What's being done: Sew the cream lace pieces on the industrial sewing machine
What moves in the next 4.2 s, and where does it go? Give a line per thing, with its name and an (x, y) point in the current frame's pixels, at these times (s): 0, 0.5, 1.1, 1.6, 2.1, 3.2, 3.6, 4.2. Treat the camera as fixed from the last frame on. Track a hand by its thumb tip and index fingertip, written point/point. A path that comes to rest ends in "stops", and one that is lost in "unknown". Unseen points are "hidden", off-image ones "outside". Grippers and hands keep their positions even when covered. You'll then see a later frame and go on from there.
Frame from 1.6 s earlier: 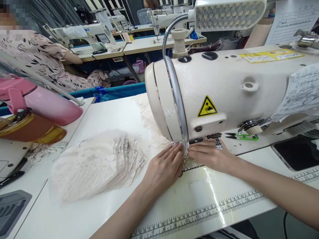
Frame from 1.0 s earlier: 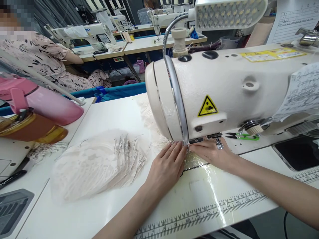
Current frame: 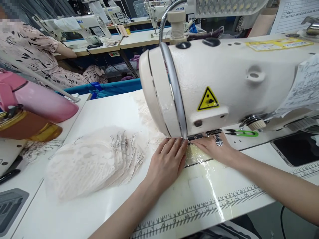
right hand: (196, 141)/(187, 140) (194, 148)/(190, 143) (195, 147)/(190, 140) (194, 147)/(190, 140) (195, 146)/(190, 140) (193, 151)/(188, 141) (192, 151)/(188, 140) (196, 147)/(189, 141)

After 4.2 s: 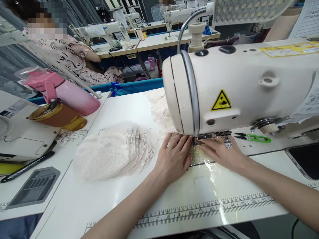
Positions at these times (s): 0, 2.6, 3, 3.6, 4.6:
cream lace piece: (105, 151) (194, 172) (195, 170) (196, 168) (188, 155)
left hand: (191, 152)/(191, 138) (198, 158)/(198, 143) (197, 157)/(197, 143) (197, 156)/(197, 142) (193, 180)/(195, 174)

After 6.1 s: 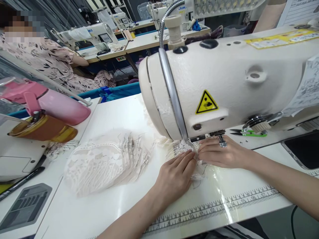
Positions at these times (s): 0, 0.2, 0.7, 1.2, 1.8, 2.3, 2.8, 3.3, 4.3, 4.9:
cream lace piece: (185, 155) (185, 154) (184, 151) (181, 148) (181, 146) (181, 145) (181, 144) (179, 143) (174, 140) (173, 140)
left hand: (189, 169)/(198, 162) (189, 167)/(198, 160) (185, 165)/(193, 161) (180, 161)/(188, 156) (184, 158)/(190, 145) (190, 159)/(194, 145) (191, 158)/(195, 146) (185, 158)/(190, 148) (186, 156)/(189, 144) (189, 155)/(191, 143)
right hand: (203, 155)/(202, 157) (203, 154)/(201, 156) (201, 155)/(197, 159) (198, 154)/(191, 157) (203, 147)/(195, 150) (202, 144)/(198, 146) (203, 142)/(196, 145) (201, 148)/(192, 148) (200, 149)/(195, 154) (203, 144)/(197, 144)

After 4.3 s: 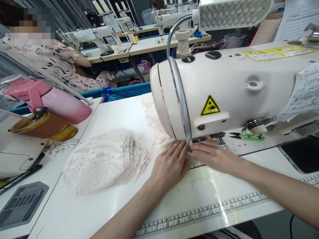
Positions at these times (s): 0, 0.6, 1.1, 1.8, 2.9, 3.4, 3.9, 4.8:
cream lace piece: (174, 141) (174, 141) (175, 142) (173, 139) (171, 139) (170, 138) (170, 140) (168, 138)
left hand: (186, 157)/(190, 145) (189, 156)/(191, 144) (189, 159)/(196, 149) (184, 157)/(190, 147) (188, 157)/(191, 145) (189, 155)/(192, 144) (193, 159)/(195, 147) (189, 154)/(189, 143)
right hand: (200, 151)/(195, 156) (203, 145)/(197, 146) (204, 143)/(196, 148) (198, 152)/(191, 154) (204, 146)/(194, 148) (202, 145)/(192, 147) (200, 148)/(194, 145) (194, 154)/(190, 140)

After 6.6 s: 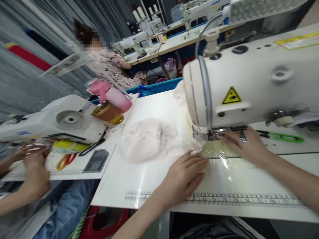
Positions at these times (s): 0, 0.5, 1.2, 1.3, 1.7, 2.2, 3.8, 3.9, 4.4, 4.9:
cream lace piece: (185, 147) (216, 154) (237, 207) (225, 194) (209, 164) (205, 161) (206, 152) (207, 152) (208, 152) (199, 145)
left hand: (201, 173)/(209, 162) (210, 158)/(211, 148) (211, 164)/(213, 168) (210, 153)/(209, 156) (203, 139)/(202, 137) (200, 140)/(201, 136) (209, 144)/(211, 136) (208, 144)/(211, 136) (209, 145)/(212, 135) (190, 175)/(197, 172)

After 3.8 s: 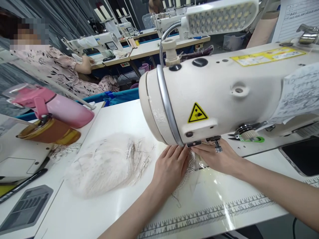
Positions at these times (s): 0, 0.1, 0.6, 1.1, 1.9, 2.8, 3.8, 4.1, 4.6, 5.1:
cream lace piece: (186, 167) (187, 167) (187, 167) (177, 160) (182, 156) (184, 155) (185, 154) (185, 152) (181, 149) (183, 150)
left hand: (188, 157)/(191, 147) (188, 157)/(190, 146) (188, 158)/(191, 147) (170, 201)/(178, 194) (175, 162)/(183, 164) (181, 166)/(191, 151) (186, 162)/(192, 147) (186, 163)/(193, 151) (179, 161)/(188, 150) (182, 160)/(187, 148)
right hand: (203, 152)/(190, 150) (202, 152)/(190, 150) (204, 151)/(193, 153) (206, 160)/(193, 163) (198, 157)/(191, 158) (199, 154)/(192, 159) (201, 150)/(195, 154) (200, 152)/(192, 151) (196, 156)/(189, 155) (200, 153)/(192, 155)

